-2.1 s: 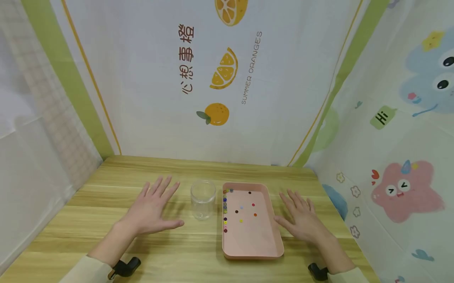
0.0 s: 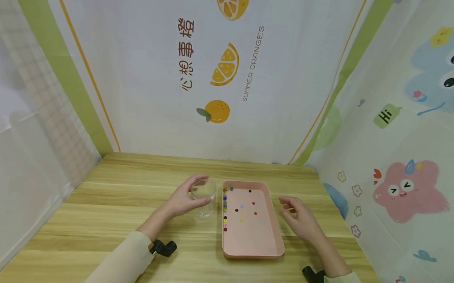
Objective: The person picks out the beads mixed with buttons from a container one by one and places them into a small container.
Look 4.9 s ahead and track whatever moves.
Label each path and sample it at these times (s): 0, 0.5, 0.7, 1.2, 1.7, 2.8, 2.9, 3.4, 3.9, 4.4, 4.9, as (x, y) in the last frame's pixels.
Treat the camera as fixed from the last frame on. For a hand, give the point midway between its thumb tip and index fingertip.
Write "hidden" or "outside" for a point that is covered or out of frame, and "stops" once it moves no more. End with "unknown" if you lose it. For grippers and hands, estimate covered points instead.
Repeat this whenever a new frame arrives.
right hand: (276, 205) (277, 205) (277, 204) (280, 198) (282, 188) (257, 189) (255, 190) (248, 196) (241, 189) (231, 184) (230, 191)

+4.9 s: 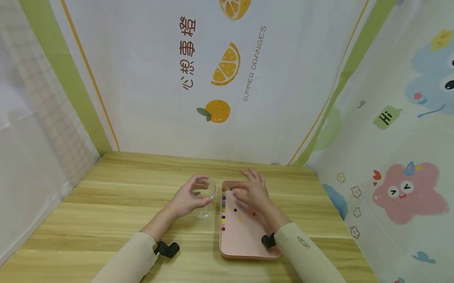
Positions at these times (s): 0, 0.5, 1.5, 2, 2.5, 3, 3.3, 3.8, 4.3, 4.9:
small blue bead: (231, 189) (231, 189) (231, 189) (231, 189) (231, 189) (232, 189) (232, 190) (232, 189) (234, 187) (240, 183)
right hand: (230, 191) (232, 195) (227, 192) (229, 189) (229, 190) (229, 191) (229, 191) (229, 189) (232, 188) (238, 184)

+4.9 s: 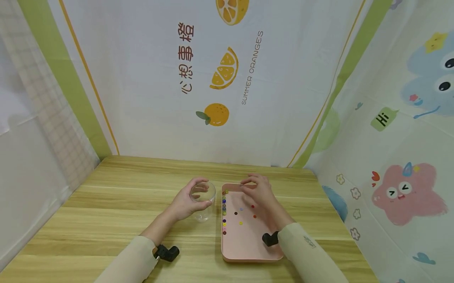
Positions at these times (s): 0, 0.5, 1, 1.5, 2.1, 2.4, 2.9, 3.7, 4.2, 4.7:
small blue bead: (240, 186) (241, 185) (239, 185) (235, 182) (230, 180) (225, 180) (217, 182) (206, 187) (203, 188) hidden
right hand: (237, 187) (237, 186) (235, 187) (231, 184) (225, 181) (221, 182) (213, 184) (202, 189) stops

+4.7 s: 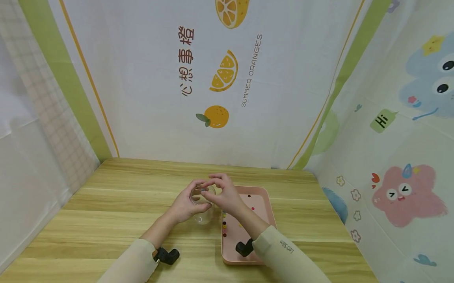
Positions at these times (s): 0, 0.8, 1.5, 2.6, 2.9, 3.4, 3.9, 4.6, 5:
right hand: (198, 191) (206, 183) (222, 182) (226, 191) (224, 193) stops

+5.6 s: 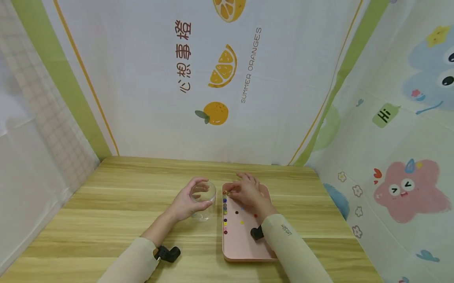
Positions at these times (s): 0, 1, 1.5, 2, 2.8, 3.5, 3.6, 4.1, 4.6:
small yellow bead: (228, 193) (232, 189) (233, 186) (235, 182) (236, 177) (232, 173) (230, 173) (223, 176) (214, 179)
right hand: (225, 194) (228, 190) (230, 187) (232, 184) (232, 178) (228, 175) (227, 175) (219, 177) (210, 180)

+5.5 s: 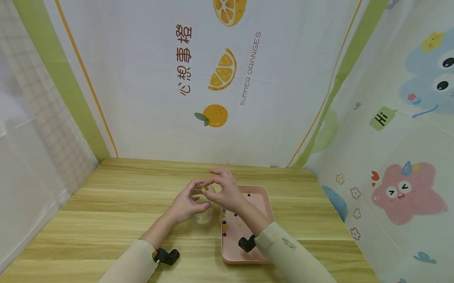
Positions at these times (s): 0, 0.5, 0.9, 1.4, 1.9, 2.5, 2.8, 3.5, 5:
right hand: (200, 191) (200, 191) (204, 181) (213, 176) (224, 175) (233, 176) (236, 179) (231, 187) (223, 193)

